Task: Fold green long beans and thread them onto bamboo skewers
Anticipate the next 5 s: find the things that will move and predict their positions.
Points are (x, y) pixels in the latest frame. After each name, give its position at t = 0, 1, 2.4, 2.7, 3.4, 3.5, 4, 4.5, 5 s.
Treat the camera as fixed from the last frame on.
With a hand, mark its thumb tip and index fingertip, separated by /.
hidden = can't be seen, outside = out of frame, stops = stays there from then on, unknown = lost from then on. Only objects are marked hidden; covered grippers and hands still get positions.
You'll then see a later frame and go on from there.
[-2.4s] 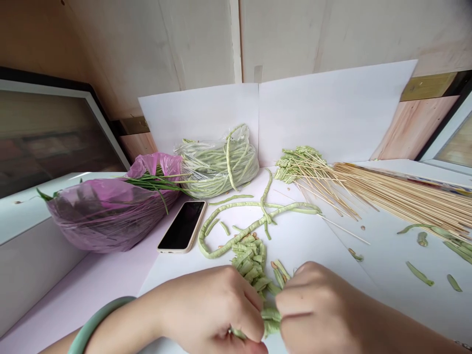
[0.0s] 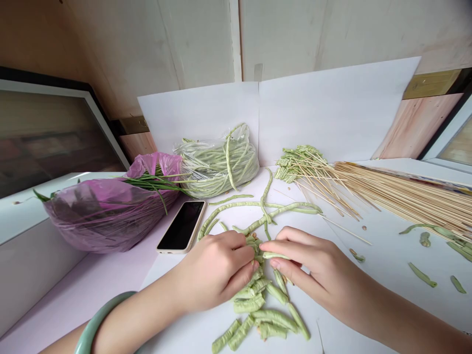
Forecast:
short green bean length: (271, 256) (263, 264) hidden hidden hidden hidden hidden hidden hidden
long green bean: (264, 197) (264, 197) (264, 197) (264, 197) (264, 197) (268, 198) (259, 217) (276, 215) (281, 223)
left hand: (256, 265)/(245, 276) (270, 281)/(256, 256) (263, 305)/(235, 313) (260, 284)/(255, 284) (255, 269)/(261, 257) (255, 267)/(260, 255) (260, 263)/(247, 257) (255, 267)/(249, 280) (271, 302)/(241, 309)
right hand: (274, 256)/(263, 265) (280, 266)/(274, 268) (298, 248)/(305, 268) (346, 201)/(365, 225) (281, 223)/(264, 223) (278, 221)/(264, 223) (266, 260)/(247, 252) (272, 247)/(269, 267) (272, 281)/(280, 308)

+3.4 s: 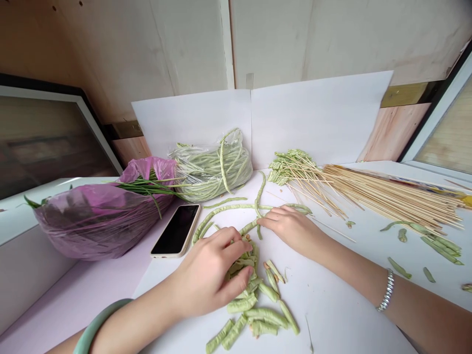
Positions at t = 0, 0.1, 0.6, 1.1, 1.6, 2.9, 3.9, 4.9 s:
long green bean: (259, 198) (259, 200) (249, 218) (263, 215) (266, 222) (274, 232) (257, 232) (276, 231)
left hand: (247, 269)/(253, 257) (247, 266)/(252, 255) (252, 262)/(240, 258) (247, 266)/(241, 279) (261, 298)/(233, 306) (258, 284)/(251, 293) (256, 273)/(259, 246) (258, 278)/(248, 290)
right hand: (273, 224)/(257, 225) (270, 222)/(257, 225) (257, 259)/(239, 253) (262, 246)/(260, 265) (262, 278)/(270, 304) (250, 297)/(255, 304) (328, 223)/(356, 234) (261, 264)/(267, 288)

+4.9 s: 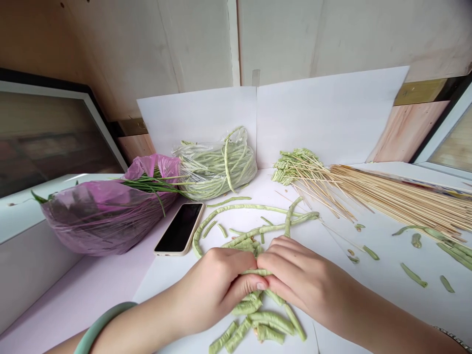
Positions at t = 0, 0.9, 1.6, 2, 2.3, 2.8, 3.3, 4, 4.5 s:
long green bean: (286, 234) (284, 250) (276, 234) (274, 232) (287, 234) (281, 261) (300, 235) (293, 237) (322, 263)
left hand: (264, 281)/(254, 293) (264, 346)/(227, 327) (276, 311)/(253, 272) (263, 278)/(249, 292) (265, 284)/(246, 296) outside (253, 285)/(233, 283) (262, 285)/(238, 271) (262, 282)/(244, 291)
right hand: (267, 267)/(273, 292) (264, 317)/(288, 344) (273, 270)/(244, 249) (263, 263)/(268, 280) (264, 264)/(273, 294) (261, 325)/outside (268, 275)/(289, 297) (273, 272)/(244, 265) (259, 273)/(266, 288)

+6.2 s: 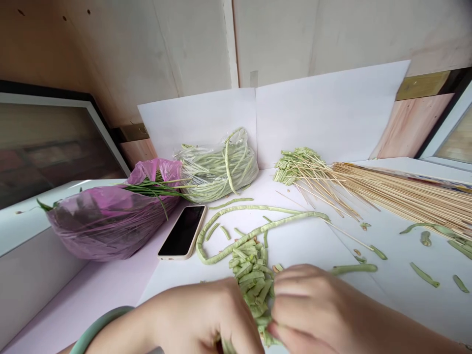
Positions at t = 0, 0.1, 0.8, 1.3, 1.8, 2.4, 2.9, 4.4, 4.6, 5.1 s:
long green bean: (339, 269) (348, 268) (327, 275) (327, 261) (334, 251) (267, 265) (267, 273) (264, 279) (266, 280) outside
left hand: outside/(224, 341) (269, 332)/(231, 322) (278, 298)/(259, 278) (278, 319)/(245, 326) unknown
right hand: (268, 307)/(300, 340) (270, 292)/(285, 307) (282, 276)/(269, 275) (265, 300)/(288, 330) (280, 304)/(308, 335) (280, 268)/(256, 264) (270, 272)/(276, 290) (280, 279)/(271, 290) (272, 277)/(278, 293) unknown

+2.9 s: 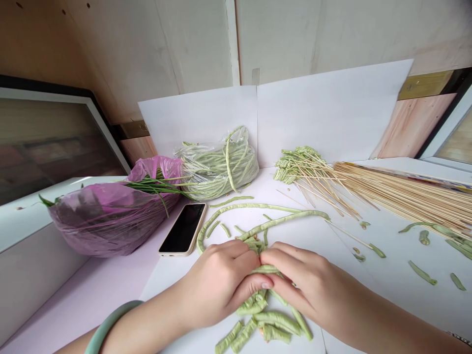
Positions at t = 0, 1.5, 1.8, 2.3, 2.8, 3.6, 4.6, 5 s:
long green bean: (267, 269) (264, 275) (266, 276) (248, 348) (269, 325) (274, 259) (277, 270) (273, 286)
left hand: (273, 283)/(256, 285) (275, 294)/(259, 283) (272, 286)/(249, 295) outside outside/(224, 351) (267, 274)/(250, 264) (264, 266)/(250, 289) (273, 288)/(246, 303)
right hand: (270, 269)/(276, 286) (280, 276)/(271, 285) (272, 274)/(277, 289) unknown

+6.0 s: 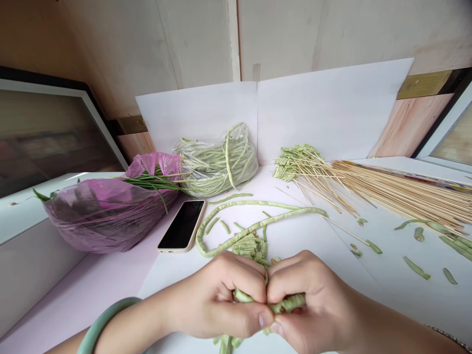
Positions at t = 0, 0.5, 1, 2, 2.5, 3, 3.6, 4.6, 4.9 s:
long green bean: (277, 306) (276, 289) (280, 278) (281, 268) (283, 272) (284, 277) (282, 274) (269, 257) (262, 247)
left hand: (284, 318)/(246, 331) (276, 299)/(257, 315) (272, 279)/(254, 299) (260, 258)/(251, 287) (258, 256)/(251, 277) (257, 260)/(252, 283) (257, 257)/(248, 283) (256, 255)/(250, 283) (257, 250)/(253, 268)
right hand: (277, 325)/(297, 332) (274, 302)/(295, 310) (272, 292)/(293, 299) (269, 286)/(272, 293) (276, 297)/(276, 300) (276, 299)/(277, 313) (271, 285)/(267, 295) (277, 254)/(312, 275) (273, 250)/(302, 269)

